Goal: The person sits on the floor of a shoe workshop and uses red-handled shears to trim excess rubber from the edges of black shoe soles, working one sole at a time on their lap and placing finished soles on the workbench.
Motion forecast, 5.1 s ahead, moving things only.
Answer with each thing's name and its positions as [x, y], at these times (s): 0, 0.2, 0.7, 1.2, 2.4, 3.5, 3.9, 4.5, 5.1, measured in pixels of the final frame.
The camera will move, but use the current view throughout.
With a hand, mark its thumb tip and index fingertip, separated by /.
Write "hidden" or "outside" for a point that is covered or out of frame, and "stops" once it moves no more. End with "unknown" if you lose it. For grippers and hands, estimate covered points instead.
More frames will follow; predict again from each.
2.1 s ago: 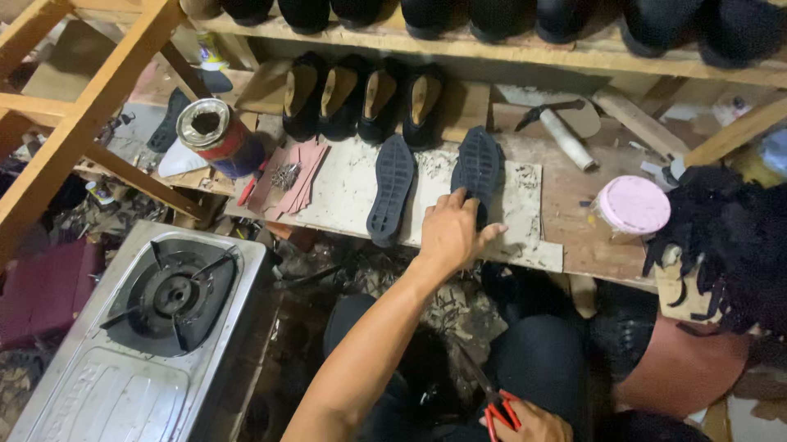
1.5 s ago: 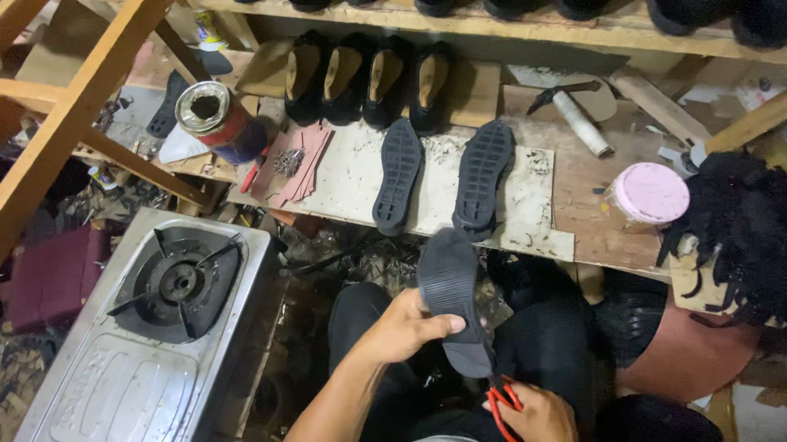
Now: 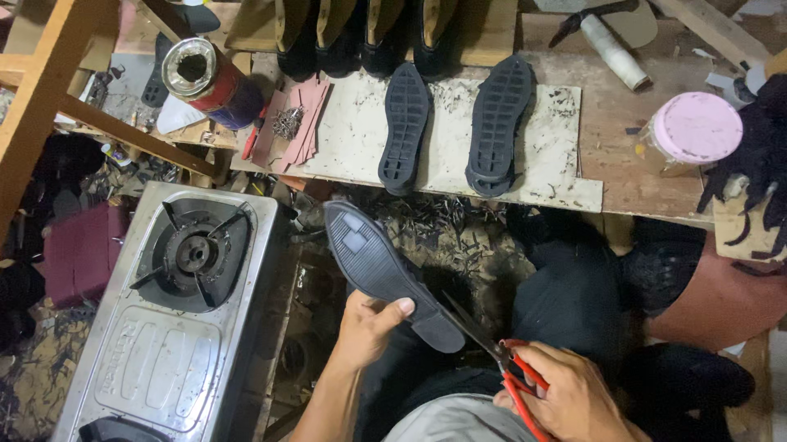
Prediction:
black rubber shoe sole: [391, 277] [402, 287] [408, 294] [425, 305] [370, 288] [431, 315] [432, 320] [432, 321] [437, 329]
red-handled shears: [503, 356] [493, 358] [489, 361] [490, 375] [498, 375] [479, 338] [487, 349] [486, 349] [479, 335]
left hand: [408, 307]/[410, 284] [421, 314]/[421, 291] [415, 308]/[418, 292] [435, 318]/[436, 291] [393, 301]/[393, 283] [416, 307]/[413, 278] [416, 312]/[414, 288] [414, 316]/[415, 293] [424, 320]/[431, 303]
right hand: [498, 400]/[504, 344] [488, 401]/[496, 351] [484, 399]/[497, 375] [479, 395]/[484, 385] [499, 411]/[496, 364] [465, 381]/[489, 321] [475, 388]/[492, 349] [475, 391]/[497, 357] [464, 374]/[484, 328]

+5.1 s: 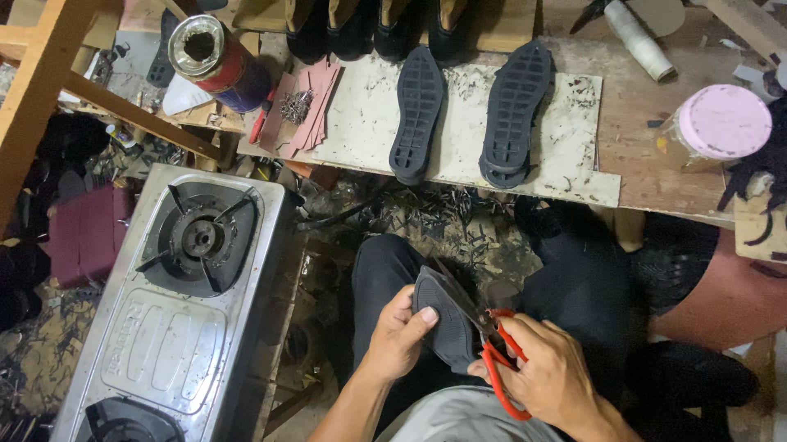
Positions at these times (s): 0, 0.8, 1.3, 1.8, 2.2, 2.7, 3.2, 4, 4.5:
black rubber shoe sole: [445, 322] [434, 323] [435, 328] [433, 344] [460, 362] [474, 324] [389, 270] [400, 289] [408, 297]
red-handled shears: [488, 329] [502, 339] [511, 346] [534, 375] [525, 344] [550, 316] [504, 343] stops
left hand: [432, 312]/[440, 295] [428, 317]/[439, 302] [430, 326]/[441, 313] [429, 346]/[439, 330] [455, 365]/[470, 350] [446, 332]/[472, 300] [393, 281]/[380, 251] [406, 303]/[397, 273] [415, 317]/[411, 288]
right hand: [472, 368]/[494, 323] [491, 387]/[506, 341] [503, 396]/[515, 345] [548, 434]/[554, 393] [520, 396]/[537, 363] [513, 350]/[512, 334] [496, 389]/[506, 329] [489, 395]/[505, 350] [498, 396]/[507, 339]

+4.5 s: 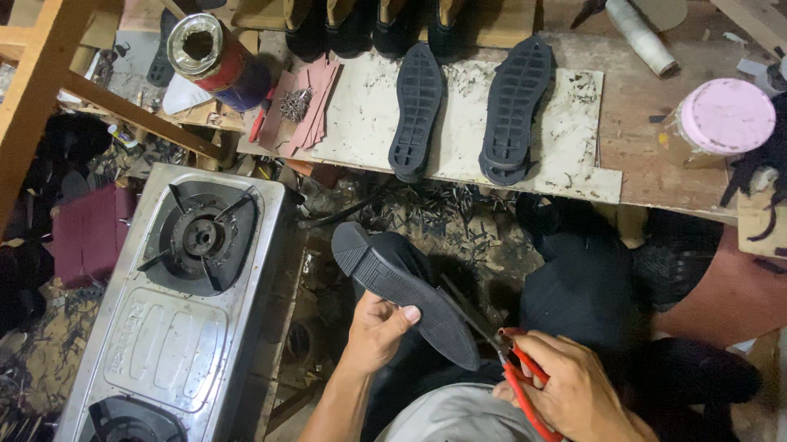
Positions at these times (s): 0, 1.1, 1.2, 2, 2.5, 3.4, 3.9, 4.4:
black rubber shoe sole: [408, 295] [445, 310] [450, 317] [422, 312] [438, 325] [406, 317] [412, 335] [419, 335]
red-handled shears: [502, 344] [498, 330] [493, 326] [516, 349] [499, 347] [524, 364] [510, 326] [497, 316]
left hand: [415, 314]/[411, 285] [428, 311]/[431, 285] [437, 317]/[441, 292] [411, 321]/[422, 281] [429, 333]/[440, 295] [418, 336]/[439, 296] [371, 266]/[428, 269] [393, 282]/[448, 313]
right hand: [499, 393]/[507, 336] [480, 373]/[504, 317] [474, 371]/[501, 312] [512, 397]/[526, 354] [490, 397]/[504, 335] [529, 419]/[537, 384] [505, 363]/[523, 321] [492, 356]/[516, 313]

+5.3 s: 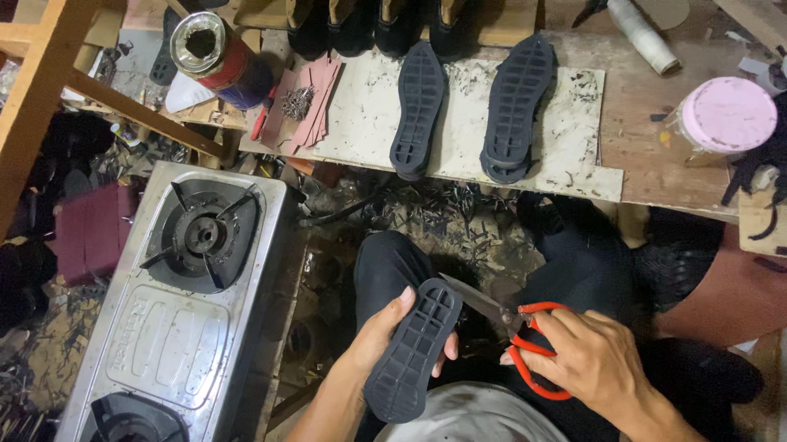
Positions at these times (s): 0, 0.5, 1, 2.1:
black rubber shoe sole: [412, 351] [437, 313] [444, 320] [419, 308]
left hand: [405, 286]/[451, 319] [408, 293]/[437, 278] [419, 304]/[442, 287] [425, 313]/[431, 291]
right hand: [517, 360]/[532, 313] [485, 354]/[516, 325] [487, 355]/[513, 327] [497, 350]/[518, 333]

